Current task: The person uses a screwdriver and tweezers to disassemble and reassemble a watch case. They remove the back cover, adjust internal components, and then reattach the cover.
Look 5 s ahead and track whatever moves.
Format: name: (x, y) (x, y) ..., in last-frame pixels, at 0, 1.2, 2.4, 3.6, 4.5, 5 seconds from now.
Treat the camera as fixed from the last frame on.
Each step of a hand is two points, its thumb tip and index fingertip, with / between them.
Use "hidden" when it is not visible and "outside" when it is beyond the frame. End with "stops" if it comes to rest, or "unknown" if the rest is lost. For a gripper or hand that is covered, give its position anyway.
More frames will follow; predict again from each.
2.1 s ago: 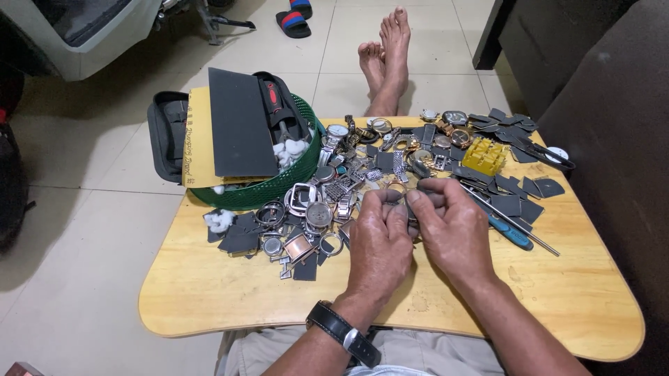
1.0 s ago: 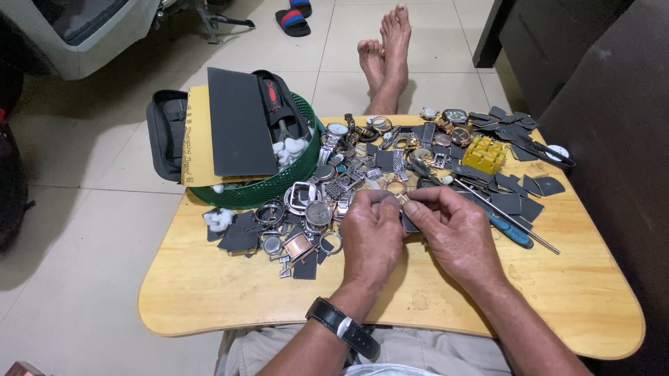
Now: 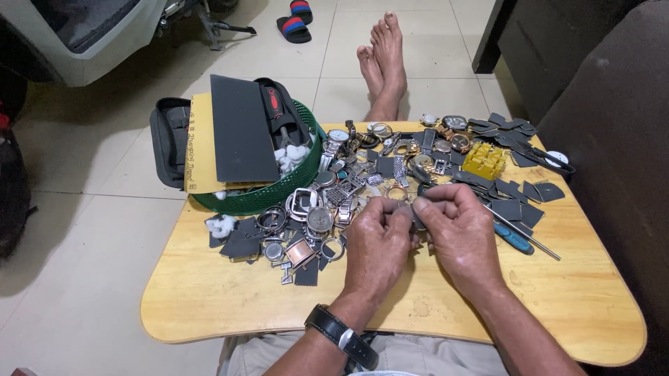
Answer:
small rectangular metal watch case: (412, 213) (406, 215) (420, 224) (412, 221) (414, 221) (418, 225)
left hand: (400, 213)/(408, 213) (399, 212)/(404, 202) (410, 222)/(419, 223) (399, 214)/(410, 216) (403, 213)/(414, 216) (408, 221)/(418, 222)

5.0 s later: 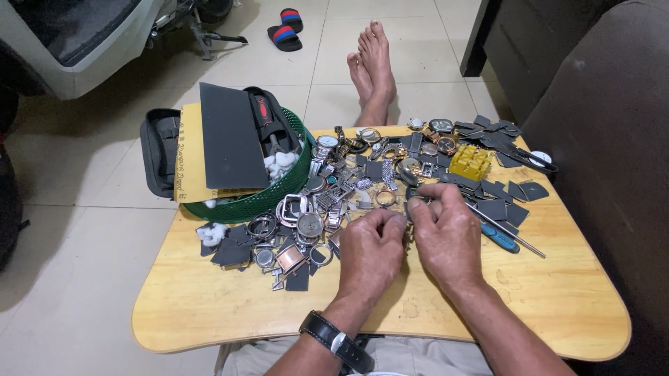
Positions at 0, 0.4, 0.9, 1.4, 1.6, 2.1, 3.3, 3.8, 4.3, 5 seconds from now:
small rectangular metal watch case: (407, 227) (401, 219) (401, 219) (405, 223) (405, 224) (404, 222) (401, 219) (403, 223) (394, 215) (394, 213)
small dark sandpaper square: (411, 211) (405, 217) (406, 219) (409, 213) (410, 210) (406, 218) (405, 214) (405, 207) (401, 217) (401, 221)
left hand: (397, 223)/(406, 224) (387, 215)/(398, 218) (389, 215)/(400, 219) (392, 219)/(403, 220) (392, 220)/(403, 221) (392, 219)/(403, 220) (391, 215)/(402, 219) (391, 216)/(399, 217) (384, 212)/(393, 213) (382, 215)/(389, 212)
right hand: (417, 206)/(419, 194) (412, 212)/(411, 198) (411, 211)/(409, 198) (415, 205)/(413, 196) (416, 203)/(416, 194) (414, 209)/(414, 195) (407, 203)/(412, 189) (413, 200)/(416, 186) (401, 208)/(411, 187) (402, 204)/(412, 198)

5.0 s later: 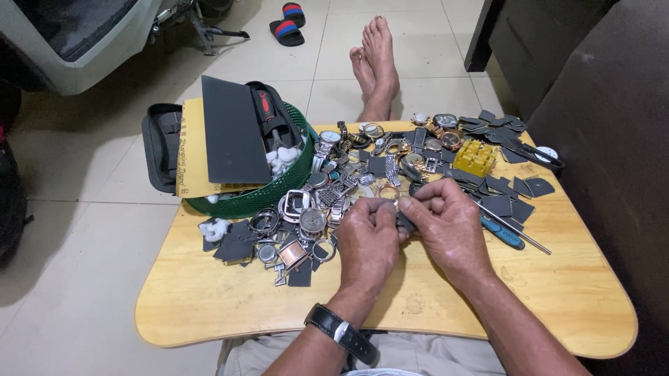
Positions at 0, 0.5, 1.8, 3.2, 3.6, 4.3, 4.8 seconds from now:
small dark sandpaper square: (406, 217) (408, 209) (402, 215) (404, 213) (408, 202) (403, 210) (407, 202)
left hand: (386, 211)/(393, 208) (385, 209)/(381, 202) (388, 211)/(394, 203) (389, 211)/(393, 204) (394, 213)/(396, 207) (389, 212)/(391, 208) (389, 213)/(391, 206)
right hand: (407, 200)/(417, 194) (405, 201)/(415, 191) (409, 202)/(412, 199) (412, 200)/(415, 198) (416, 192)/(420, 189) (408, 199)/(412, 196) (419, 191)/(423, 189)

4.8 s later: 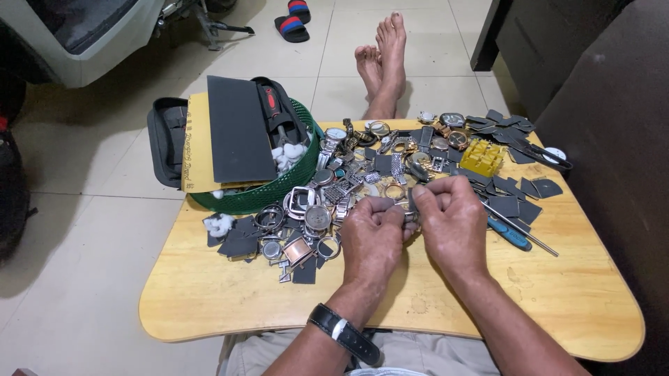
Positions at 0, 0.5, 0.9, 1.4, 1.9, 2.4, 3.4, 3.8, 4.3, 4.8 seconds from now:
small rectangular metal watch case: (407, 211) (411, 215) (399, 202) (406, 209) (397, 207) (389, 204) (411, 216) (407, 216) (406, 213) (406, 218)
small dark sandpaper square: (413, 202) (414, 203) (409, 213) (412, 205) (434, 197) (459, 209) (419, 223) (413, 225) stops
left hand: (395, 213)/(397, 206) (403, 211)/(404, 205) (396, 209)/(394, 195) (396, 218)/(398, 199) (391, 215)/(393, 194) (391, 215)/(385, 187) (400, 212)/(407, 213) stops
right hand: (426, 191)/(430, 189) (424, 193)/(428, 193) (417, 202)/(418, 197) (425, 200)/(428, 195) (447, 188)/(448, 183) (473, 202)/(478, 197) (426, 211)/(428, 205) (415, 214)/(415, 208) (416, 212)/(413, 201) (412, 213)/(417, 203)

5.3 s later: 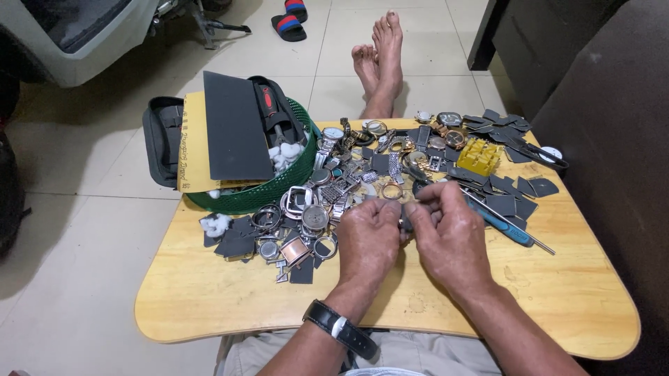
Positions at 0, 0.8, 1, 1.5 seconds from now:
small dark sandpaper square: (408, 219) (438, 223) (438, 223) (456, 223)
small dark sandpaper scrap: hidden (482, 203) (467, 201) hidden
right hand: (414, 206)/(417, 197) (467, 193)/(475, 197) (476, 194)/(483, 189) (462, 218)/(472, 215)

